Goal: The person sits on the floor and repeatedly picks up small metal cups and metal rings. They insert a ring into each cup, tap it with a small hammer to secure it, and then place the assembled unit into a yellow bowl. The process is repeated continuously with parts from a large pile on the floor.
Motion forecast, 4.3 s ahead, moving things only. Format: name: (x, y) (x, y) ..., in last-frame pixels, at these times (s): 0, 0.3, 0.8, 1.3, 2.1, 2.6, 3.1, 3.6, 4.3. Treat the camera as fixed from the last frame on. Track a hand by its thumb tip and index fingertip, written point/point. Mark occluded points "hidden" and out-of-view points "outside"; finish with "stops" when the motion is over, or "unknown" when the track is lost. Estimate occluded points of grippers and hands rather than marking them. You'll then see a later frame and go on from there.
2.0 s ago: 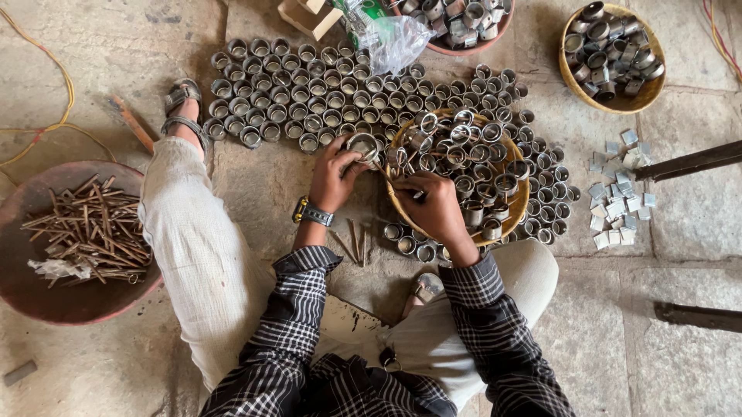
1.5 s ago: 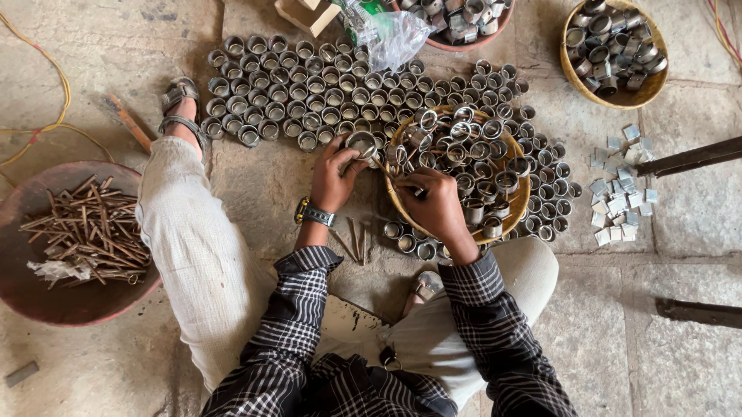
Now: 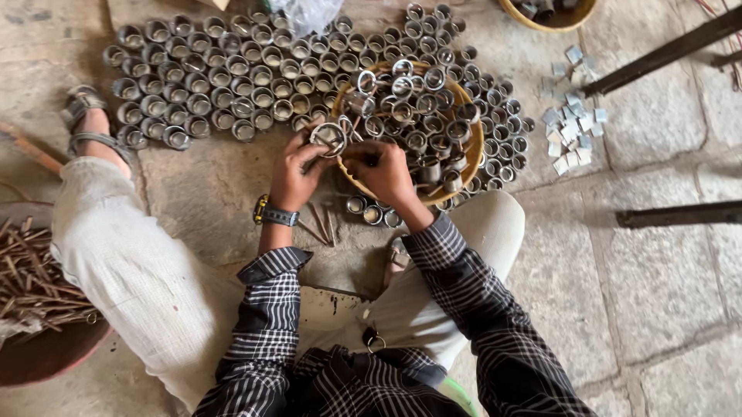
small metal cup: (328, 139) (352, 146) (421, 144) (466, 158) (461, 162) stops
small metal cup: (355, 205) (355, 205) (355, 205) (355, 205) (351, 204) (291, 157) (288, 153) (281, 162) (310, 159)
thin brown stick: (318, 221) (318, 221) (318, 221) (318, 221) (318, 221) (318, 221) (318, 219) (328, 156) (367, 131)
left hand: (331, 160)/(329, 149) (345, 167)/(347, 154) (353, 162)/(323, 111) (321, 146)/(292, 106) (342, 222)/(349, 211) (306, 161)/(296, 161) (303, 158)/(291, 143) (306, 168)/(287, 145) (313, 158)/(317, 154)
right hand: (351, 163)/(349, 150) (369, 162)/(369, 140) (431, 150)/(435, 148) (467, 161)/(482, 167) (381, 181)/(388, 183) (330, 233)/(339, 227) (326, 233)/(341, 227) (343, 179)/(342, 181) (377, 153)/(373, 150)

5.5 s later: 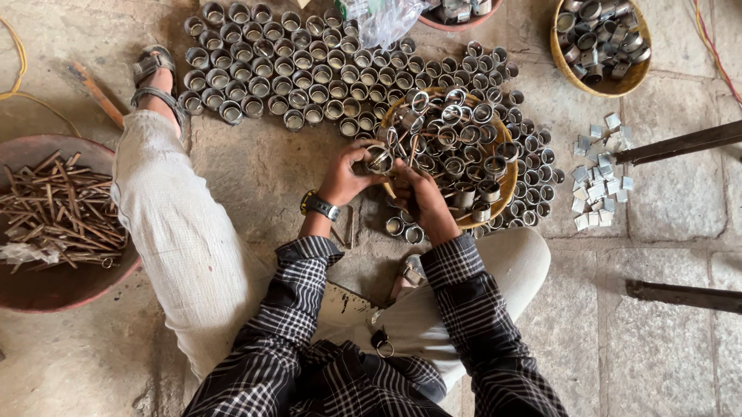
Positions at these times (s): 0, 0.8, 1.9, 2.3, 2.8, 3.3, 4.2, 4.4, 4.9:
small metal cup: (377, 160) (377, 160) (378, 163) (390, 163) (364, 144) (344, 131) (353, 132) (368, 141) (375, 145)
thin brown stick: (412, 153) (398, 153) (401, 155) (416, 149) (403, 143) (387, 152) (383, 156) (386, 165) (390, 166)
left hand: (386, 177)/(380, 161) (377, 164)/(373, 164) (304, 180)/(295, 179) (392, 179)/(390, 148) (364, 151)/(361, 143) (335, 132)/(339, 136) (362, 149)/(350, 139) (375, 160)/(372, 149) (379, 166)/(381, 154)
right hand: (400, 161)/(398, 173) (394, 167)/(389, 174) (392, 169)/(386, 173) (405, 158)/(397, 166) (406, 158)/(395, 158) (398, 176)/(393, 162) (398, 176)/(395, 162) (396, 174)/(396, 163) (401, 174)/(400, 167)

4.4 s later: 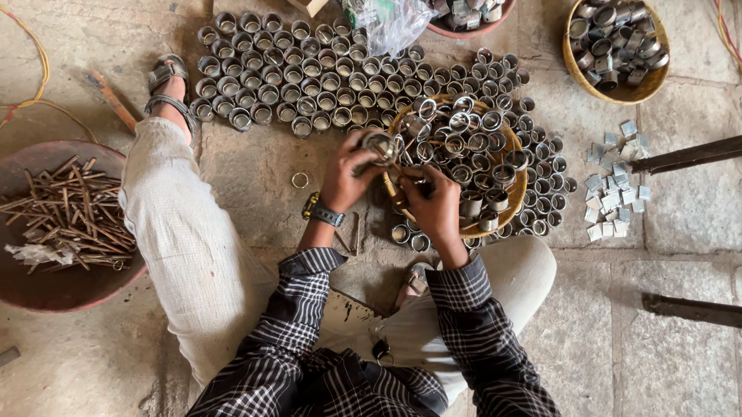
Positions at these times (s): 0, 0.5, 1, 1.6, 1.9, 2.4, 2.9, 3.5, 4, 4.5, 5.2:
small metal cup: (378, 147) (384, 151) (390, 155) (391, 160) (407, 156) (516, 139) (496, 122) (496, 150) stops
small metal cup: (301, 125) (301, 125) (301, 125) (301, 125) (301, 125) (301, 125) (301, 125) (297, 129) (327, 138) (392, 180) (354, 154)
thin brown stick: (394, 170) (399, 172) (398, 171) (381, 148) (396, 147) hidden hidden hidden hidden hidden hidden
thin brown stick: (356, 233) (356, 233) (356, 233) (356, 233) (356, 233) (356, 233) (356, 233) (356, 224) (362, 231) (414, 174) (388, 178)
left hand: (384, 165)/(380, 155) (388, 171)/(389, 160) (397, 173)/(398, 161) (390, 179)/(392, 168) (401, 194)/(400, 143) (372, 169)/(348, 125) (339, 168)/(324, 155) (300, 145)/(297, 138) (333, 143)/(324, 138) (387, 189)/(389, 148) (357, 162)/(351, 160)
right hand: (404, 179)/(404, 169) (409, 179)/(408, 173) (411, 177)/(413, 175) (411, 171)/(410, 163) (429, 161)/(425, 151) (516, 141)/(528, 135) (489, 117)/(493, 119) (352, 231)/(360, 235) (355, 220)/(360, 220) (415, 174)/(406, 168) (395, 194)/(391, 182)

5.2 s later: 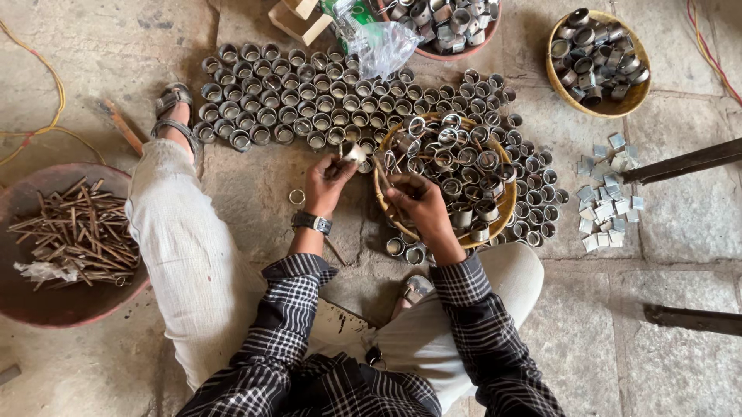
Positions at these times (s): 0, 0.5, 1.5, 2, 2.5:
small metal cup: (351, 154) (348, 154) (365, 159) (374, 158) (387, 165)
thin brown stick: (384, 177) (373, 180) (381, 188) (385, 185) (377, 156)
left hand: (355, 166)/(351, 165) (363, 175)/(348, 160) (366, 181)/(362, 168) (376, 185)/(374, 171) (379, 190)/(378, 178)

